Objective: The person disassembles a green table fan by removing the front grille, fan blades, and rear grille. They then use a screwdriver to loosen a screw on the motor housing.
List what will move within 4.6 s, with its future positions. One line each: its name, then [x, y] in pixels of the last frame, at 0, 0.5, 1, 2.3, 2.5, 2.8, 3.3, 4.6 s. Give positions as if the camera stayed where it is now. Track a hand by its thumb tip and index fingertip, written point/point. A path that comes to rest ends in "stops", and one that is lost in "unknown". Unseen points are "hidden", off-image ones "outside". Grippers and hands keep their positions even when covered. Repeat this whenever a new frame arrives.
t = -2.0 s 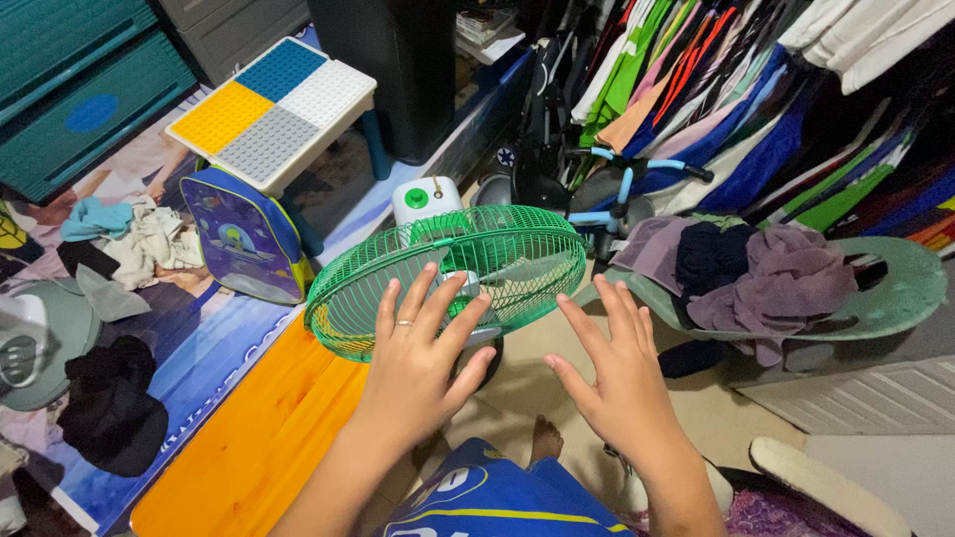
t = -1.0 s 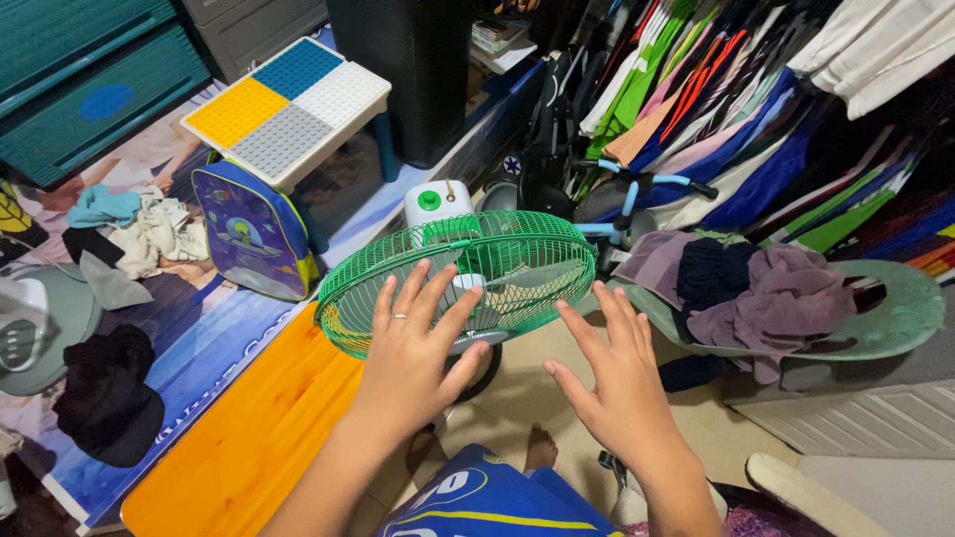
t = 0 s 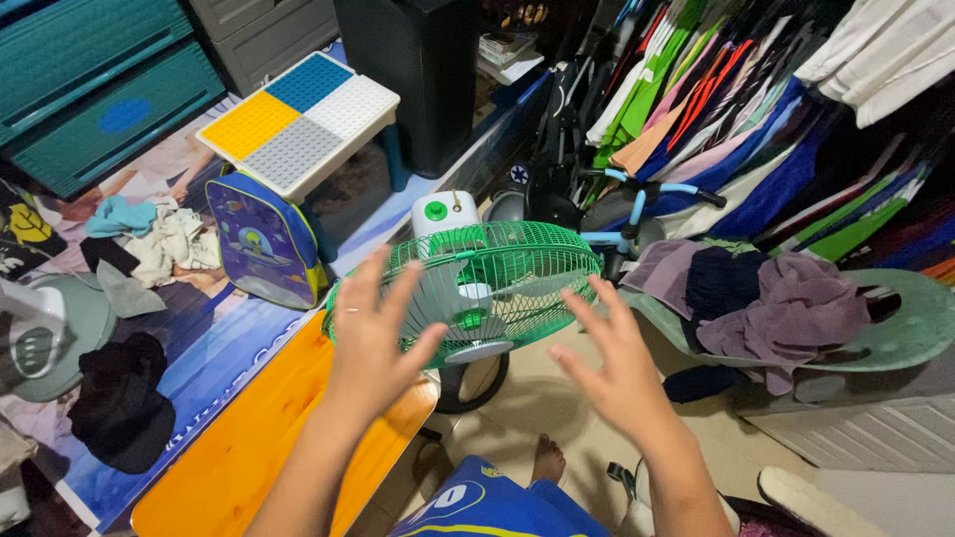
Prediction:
green electric fan: [458, 274] [461, 279] [482, 274] [596, 273] [605, 266] [616, 264] [613, 266] [604, 261]
green front fan grille: [470, 322] [472, 324] [492, 319] [583, 319] [589, 310] stops
white three-blade fan propeller: [473, 295] [474, 296] [494, 291] [587, 296] [591, 287] [600, 280] [599, 285] [593, 280]
green blade lock cap: [472, 319] [472, 320] [490, 317] [580, 314] [585, 305] [596, 296] stops
left hand: [436, 333]/[410, 269] [309, 289]/[342, 281] [350, 305]/[376, 298] [452, 254]/[464, 263] [461, 232]/[466, 244] [485, 209]/[478, 224] [490, 227]/[492, 227] [488, 236]/[482, 254]
right hand: [559, 353]/[568, 300] [609, 261]/[588, 253] [637, 266]/[596, 261] [743, 329]/[705, 318] [750, 321]/[710, 311] [760, 319]/[716, 312] [726, 250]/[751, 227] [557, 208]/[583, 191]

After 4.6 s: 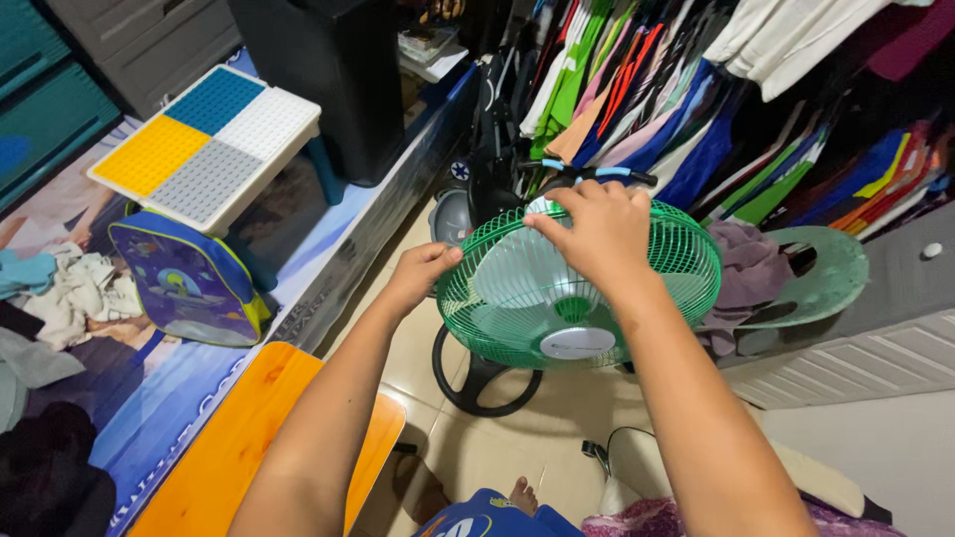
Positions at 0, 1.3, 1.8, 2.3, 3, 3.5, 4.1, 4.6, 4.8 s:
green electric fan: [582, 272] [607, 282] [602, 277] [599, 281] [596, 280] [595, 282] [596, 288] [608, 286] [608, 286]
green front fan grille: [577, 319] [592, 335] [583, 332] [579, 332] [577, 329] [575, 327] [579, 327] [590, 324] [589, 325]
white three-blade fan propeller: [573, 292] [594, 302] [591, 303] [589, 304] [587, 301] [587, 301] [588, 299] [599, 296] [598, 296]
green blade lock cap: [573, 307] [589, 322] [585, 320] [580, 320] [581, 318] [579, 316] [584, 315] [595, 312] [594, 312]
left hand: [457, 253]/[453, 272] [524, 236]/[537, 209] [663, 249]/[656, 217] [658, 236]/[648, 220] stops
right hand: [528, 224]/[552, 202] [721, 281]/[708, 268] [689, 308]/[688, 295] [696, 295]/[686, 309] [698, 297]/[690, 305] [702, 306]/[693, 311] [691, 307]/[696, 305] [693, 308]/[707, 302] [694, 311]/[715, 303]

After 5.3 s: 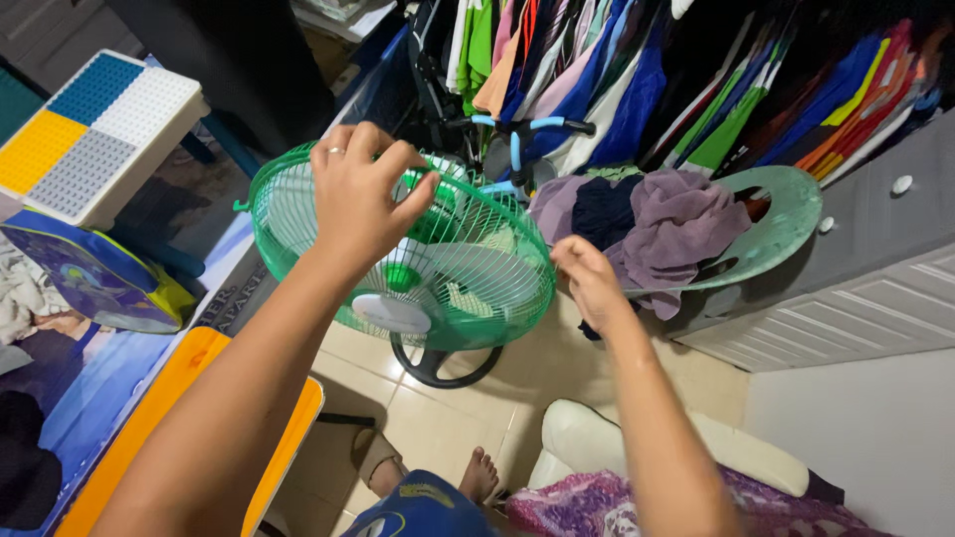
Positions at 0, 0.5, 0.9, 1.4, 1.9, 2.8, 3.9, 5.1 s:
green electric fan: [415, 249] [405, 246] [434, 229] [444, 226] [440, 233] [406, 232] [368, 220] [445, 226]
green front fan grille: [395, 291] [388, 295] [423, 279] [433, 270] [430, 284] [385, 286] [346, 252] [435, 277]
white three-blade fan propeller: [404, 261] [393, 267] [422, 251] [431, 243] [429, 256] [394, 260] [358, 255] [431, 251]
green blade lock cap: [400, 277] [389, 284] [421, 268] [430, 260] [428, 273] [390, 278] [355, 268] [429, 267]
left hand: [433, 178]/[417, 167] [315, 181]/[309, 151] [253, 205]/[231, 206] [289, 202]/[306, 195] [305, 282]/[333, 279] [500, 376]/[523, 358] [506, 343]/[517, 327] [342, 300]/[360, 304]
right hand: [560, 253]/[559, 258] [548, 263]/[547, 241] [585, 271]/[568, 258] [581, 270]/[574, 266] [528, 328]/[513, 317] [502, 341]/[500, 330] [502, 344]/[503, 330] [535, 252]/[589, 222]

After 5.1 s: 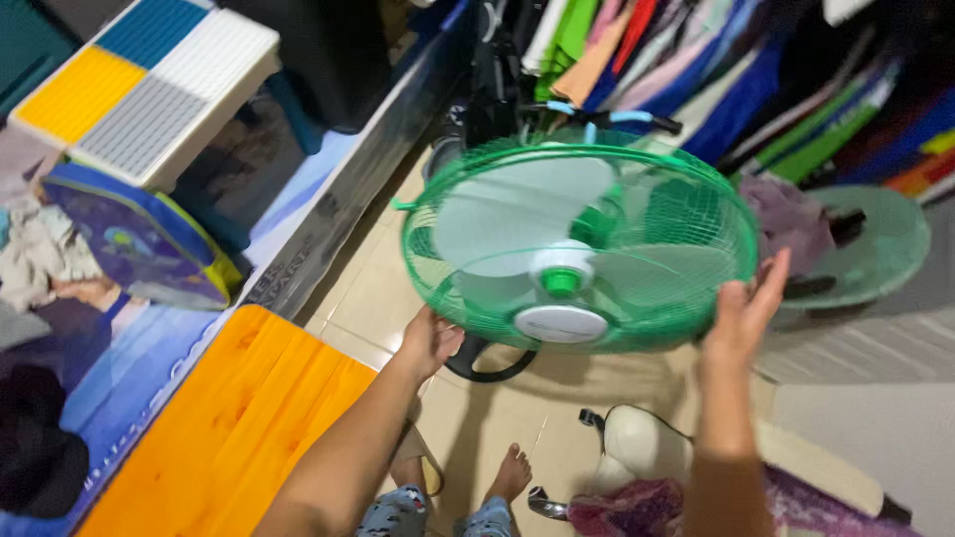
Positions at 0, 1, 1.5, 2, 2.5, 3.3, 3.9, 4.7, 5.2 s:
green electric fan: [582, 239] [603, 240] [583, 247] [562, 239] [560, 234] [559, 241] [554, 249] [548, 259] [556, 247]
green front fan grille: [566, 292] [588, 291] [567, 298] [547, 292] [551, 289] [554, 294] [551, 298] [565, 320] [575, 317]
white three-blade fan propeller: [563, 264] [583, 265] [568, 267] [548, 262] [550, 257] [552, 263] [550, 270] [549, 283] [537, 267]
green blade lock cap: [560, 280] [582, 286] [564, 285] [546, 280] [548, 277] [550, 283] [548, 289] [551, 304] hidden
left hand: [435, 303]/[452, 307] [456, 285]/[457, 294] [396, 247]/[410, 227] [404, 243]/[402, 206] [402, 246]/[393, 208] [403, 261]/[393, 225] [403, 263]/[392, 230] [417, 261]/[389, 238] [755, 293]/[754, 260]
right hand: [733, 287]/[781, 257] [764, 274]/[767, 249] [735, 318]/[704, 291] [709, 321]/[686, 304] [710, 317]/[703, 293] [702, 313]/[711, 298] [705, 329]/[711, 314] [735, 259]/[721, 254] [727, 261]/[723, 273]

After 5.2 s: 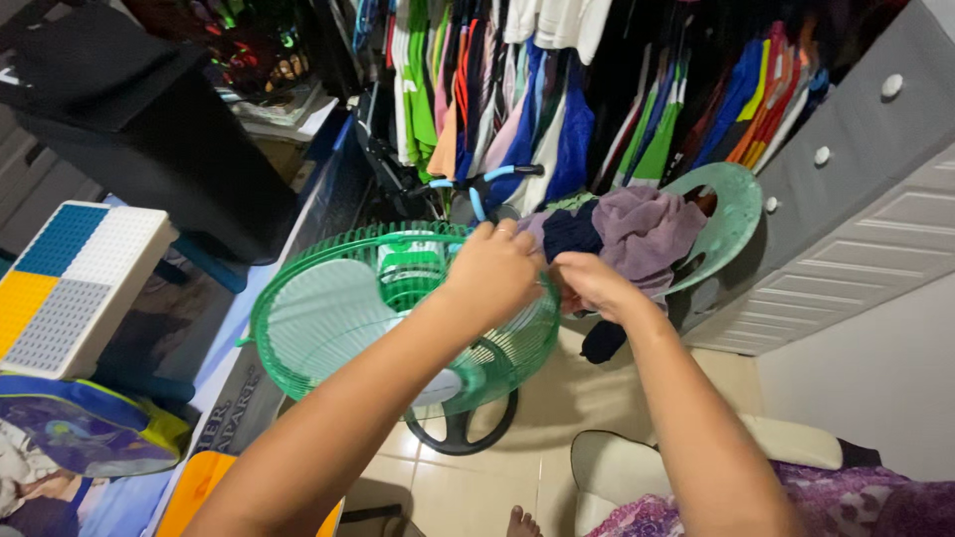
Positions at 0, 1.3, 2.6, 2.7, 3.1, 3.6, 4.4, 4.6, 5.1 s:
green electric fan: [409, 298] [402, 299] [436, 289] [435, 290] [434, 284] stops
green front fan grille: [418, 355] [405, 347] [447, 336] [442, 338] [444, 339] [461, 427] [434, 460] [406, 476] outside
white three-blade fan propeller: [391, 321] [366, 320] [441, 308] [443, 310] [444, 306] [448, 313] stops
left hand: [538, 293]/[530, 266] [534, 280]/[521, 272] [281, 350]/[300, 338] [275, 344]/[283, 329] [279, 353]/[284, 338] [283, 419]/[316, 404] [267, 454]/[288, 447] [233, 491]/[253, 471] outside
right hand: [549, 270]/[551, 281] [578, 322]/[561, 319] [567, 310]/[566, 311] [565, 314]/[572, 312] [573, 314]/[570, 311] [611, 370]/[577, 360] [555, 380]/[537, 375] [513, 389]/[504, 380] [369, 432]/[361, 428]

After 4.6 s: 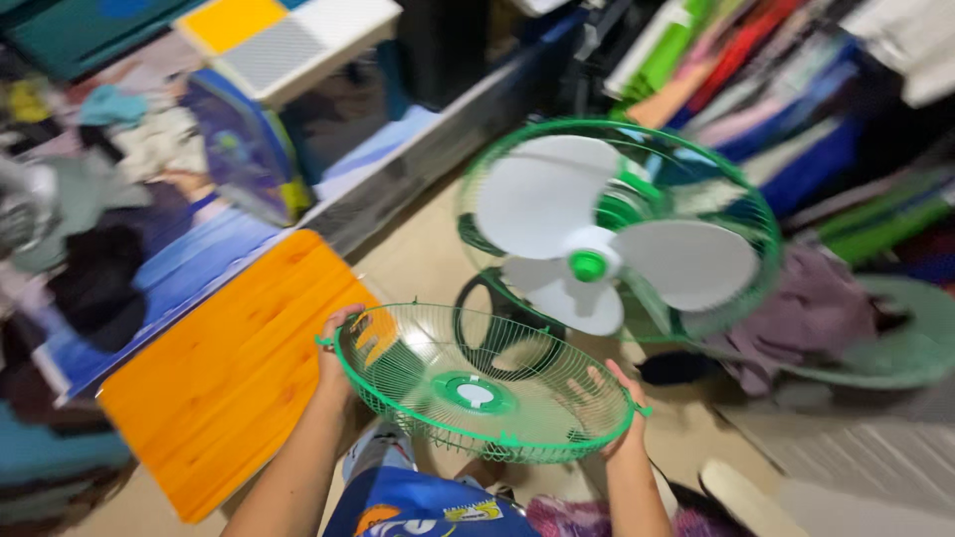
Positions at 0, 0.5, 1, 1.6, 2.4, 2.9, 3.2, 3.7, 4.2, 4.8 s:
green front fan grille: [476, 389] [343, 375] [268, 370] [268, 352] [276, 337] stops
white three-blade fan propeller: [592, 249] [592, 249] [592, 249] [592, 249] [592, 249] [592, 249] [592, 249] [578, 263] stops
left hand: [337, 316]/[354, 309] [195, 343]/[216, 330] [154, 387]/[161, 368] [181, 371]/[172, 357] [240, 346]/[248, 337] [426, 311]/[434, 308] [493, 261]/[489, 244] [501, 243]/[499, 240] [503, 244]/[501, 249] [512, 231]/[512, 230]
right hand: [619, 376]/[607, 362] [467, 335]/[456, 328] [346, 330]/[359, 320] [334, 320]/[343, 305] [332, 323]/[338, 298] [509, 332]/[521, 315] [584, 309]/[579, 306] [586, 276]/[573, 282] [578, 267]/[588, 281] [559, 267]/[579, 293]

